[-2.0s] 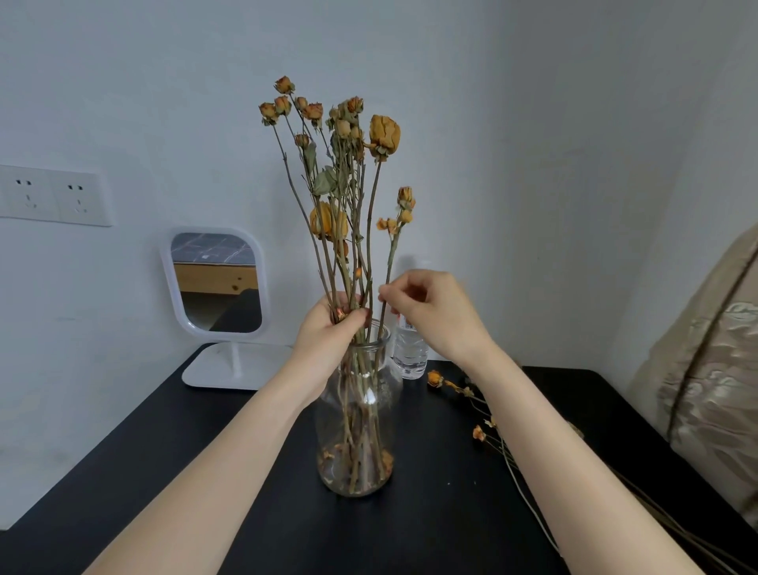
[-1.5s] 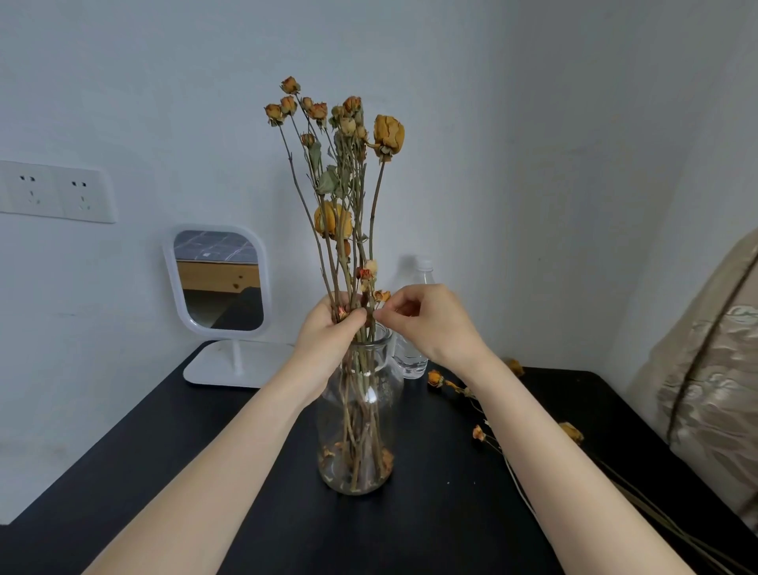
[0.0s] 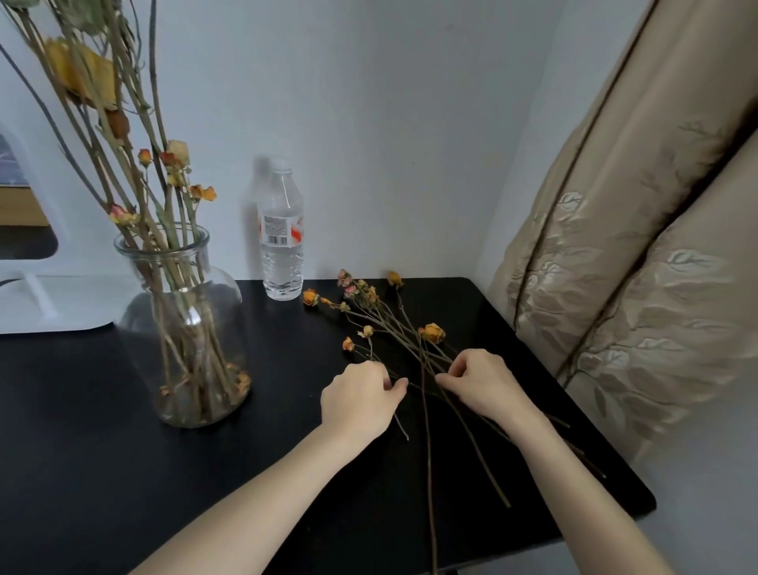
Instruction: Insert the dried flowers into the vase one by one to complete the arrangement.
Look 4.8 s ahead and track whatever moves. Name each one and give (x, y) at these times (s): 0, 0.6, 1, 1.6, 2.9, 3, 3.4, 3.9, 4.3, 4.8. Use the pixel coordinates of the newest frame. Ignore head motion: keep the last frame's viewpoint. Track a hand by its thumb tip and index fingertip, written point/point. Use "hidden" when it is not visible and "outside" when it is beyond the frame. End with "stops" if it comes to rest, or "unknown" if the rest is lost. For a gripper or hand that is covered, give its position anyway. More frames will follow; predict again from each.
dried forked stem with one small bud: (425, 439) (405, 432) (376, 393) (221, 210) (124, 137) (135, 176) (158, 221) hidden hidden hidden
long-stemmed dried yellow rose: (444, 389) (450, 374) (448, 345) (349, 191) (237, 46) (238, 49) (230, 30) outside outside outside
left hand: (408, 373)/(390, 397) (414, 369)/(412, 387) (380, 333)/(380, 353) (224, 179)/(253, 204) (160, 143)/(172, 170) (166, 163)/(172, 188) (188, 205)/(179, 227) (149, 208)/(89, 178) (217, 272)/(171, 224) (216, 276)/(188, 232)
right hand: (434, 373)/(446, 374) (437, 370)/(438, 372) (438, 328)/(438, 333) (349, 200)/(338, 211) (243, 108)/(225, 113) (244, 109)/(224, 115) (236, 98)/(219, 106) (245, 40)/(221, 38) (223, 50)/(198, 49) (206, 47)/(185, 54)

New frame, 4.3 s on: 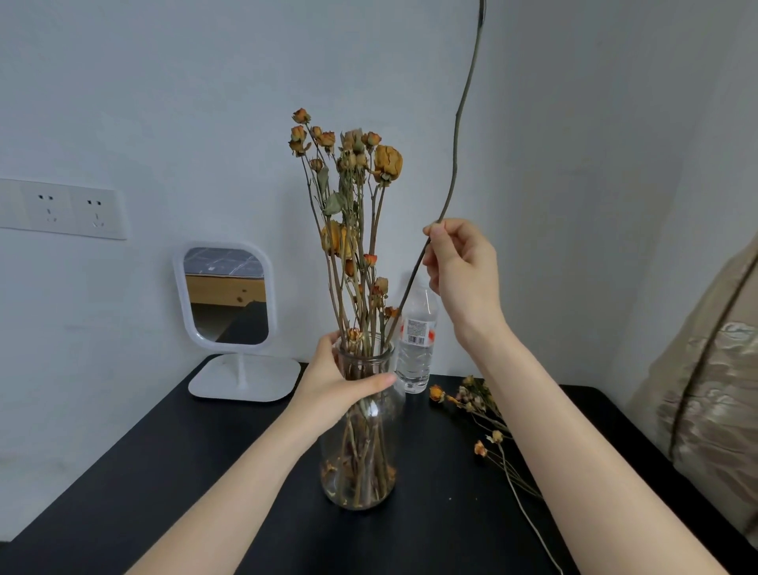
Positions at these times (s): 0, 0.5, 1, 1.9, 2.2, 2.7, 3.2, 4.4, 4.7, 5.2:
long-stemmed dried yellow rose: (455, 160) (442, 162) (444, 169) (366, 258) (358, 289) (366, 303) (361, 306) hidden hidden hidden
small dried bud on thin pale stem: (521, 506) (521, 506) (521, 506) (521, 506) hidden hidden hidden (508, 495) (503, 489) (482, 485)
dried red-orange bud on forked stem: (521, 483) (521, 483) (521, 483) hidden hidden hidden hidden (560, 510) (563, 487) (566, 429)
left hand: (401, 376)/(359, 331) (396, 377)/(373, 339) (390, 384)/(375, 346) (382, 385)/(371, 348) (384, 382)/(372, 349) (382, 385)/(370, 350) (374, 385)/(349, 343) (512, 484)/(507, 496) (506, 486)/(498, 496) (492, 472)/(474, 483)
right hand: (435, 228)/(423, 231) (426, 228)/(413, 233) (427, 232)/(412, 239) (373, 340)/(377, 348) (361, 307)/(366, 317) (366, 326)/(378, 343) (395, 337)/(399, 344) (561, 517)/(563, 511) (558, 489)/(556, 489) (549, 416)/(550, 426)

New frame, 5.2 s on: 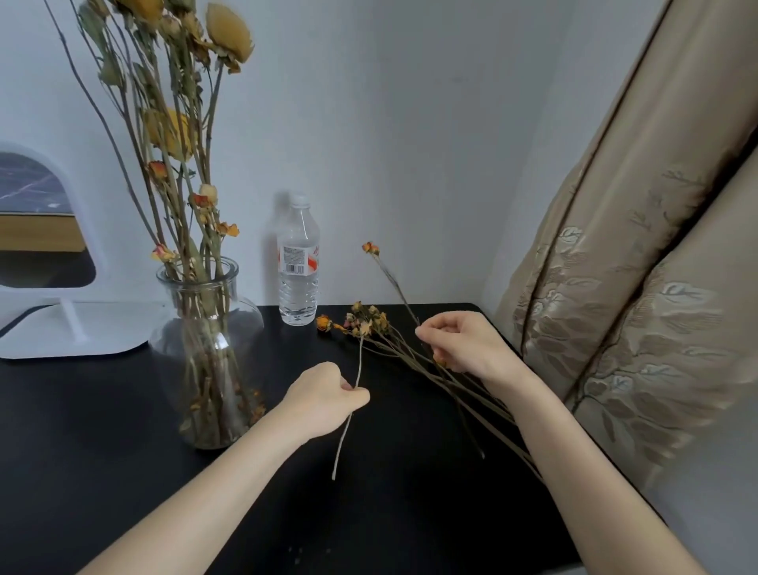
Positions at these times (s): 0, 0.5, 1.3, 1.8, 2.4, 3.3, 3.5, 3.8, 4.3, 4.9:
small dried bud on thin pale stem: (353, 401) (199, 196) (200, 327) (204, 334) (214, 362) hidden hidden hidden hidden hidden
dried red-orange bud on forked stem: (426, 338) (354, 229) (309, 221) (293, 224) (280, 194) (227, 63) (220, 70) (202, 135) (202, 221) (202, 254)
left hand: (363, 387)/(341, 401) (214, 232)/(221, 236) (196, 242)/(199, 242) (213, 259)/(213, 259) (242, 315)/(174, 274) (226, 308)/(208, 271) (224, 310)/(202, 266) (225, 310)/(197, 265) stops
right hand: (415, 329)/(415, 337) (357, 224)/(365, 242) (314, 220)/(311, 228) (300, 224)/(295, 232) (288, 195)/(285, 203) (247, 92)/(234, 97) (241, 95)/(228, 99) (222, 139)/(213, 148) (211, 214)/(214, 229) (203, 236)/(216, 247)

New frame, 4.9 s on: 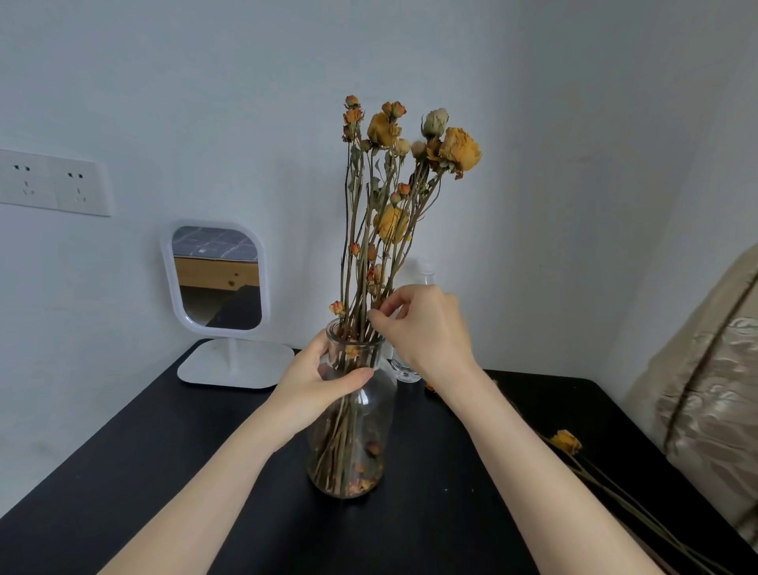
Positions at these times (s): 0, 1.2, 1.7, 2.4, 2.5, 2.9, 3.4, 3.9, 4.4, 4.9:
dried red-orange bud on forked stem: (374, 322) (367, 366) hidden hidden hidden hidden hidden hidden hidden hidden
dried pink rose sprig: hidden hidden (595, 499) (597, 508) (597, 505) (599, 512) (553, 507) (511, 486) (504, 498) (500, 487)
long-stemmed dried orange rose: hidden hidden (603, 478) (614, 496) (613, 496) (615, 479) (610, 480) (604, 449) (596, 415) (590, 351)
left hand: (375, 368)/(359, 331) (404, 414)/(381, 364) (566, 486)/(553, 485) (589, 489)/(594, 507) (589, 482)/(596, 504) (580, 472)/(594, 497) (545, 453)/(554, 477) (516, 432)/(516, 455) (514, 442)/(512, 465) (510, 443)/(512, 468)
right hand: (368, 305)/(377, 314) (461, 387)/(455, 412) (614, 473)/(620, 477) (614, 503)/(622, 501) (615, 503)/(618, 501) (626, 490)/(631, 492) (617, 493)/(624, 497) (614, 462)/(618, 473) (604, 445)/(595, 455) (603, 421)/(598, 422)

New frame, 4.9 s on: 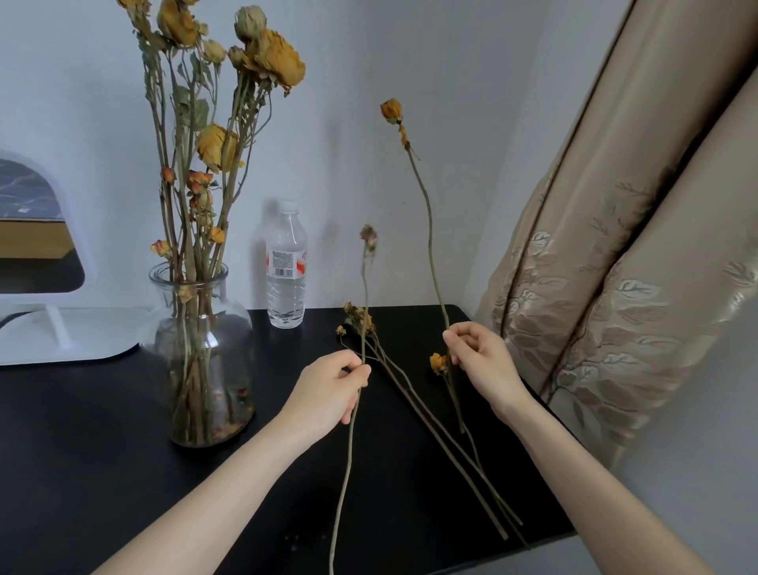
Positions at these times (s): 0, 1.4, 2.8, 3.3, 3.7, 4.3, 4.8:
dried pink rose sprig: (356, 401) outside (202, 226) (216, 231) (216, 231) hidden hidden
long-stemmed dried orange rose: (434, 273) (327, 141) (311, 164) (332, 64) (315, 6) (240, 48) (227, 150)
left hand: (365, 362)/(367, 383) outside/(97, 39) (211, 241)/(209, 259) (234, 297)/(174, 255) (231, 298)/(195, 278) stops
right hand: (444, 331)/(440, 332) (321, 233)/(312, 240) (307, 248)/(298, 257) (298, 177)/(289, 184) (261, 128)/(251, 140) (222, 200)/(219, 209) (208, 238)/(219, 245)

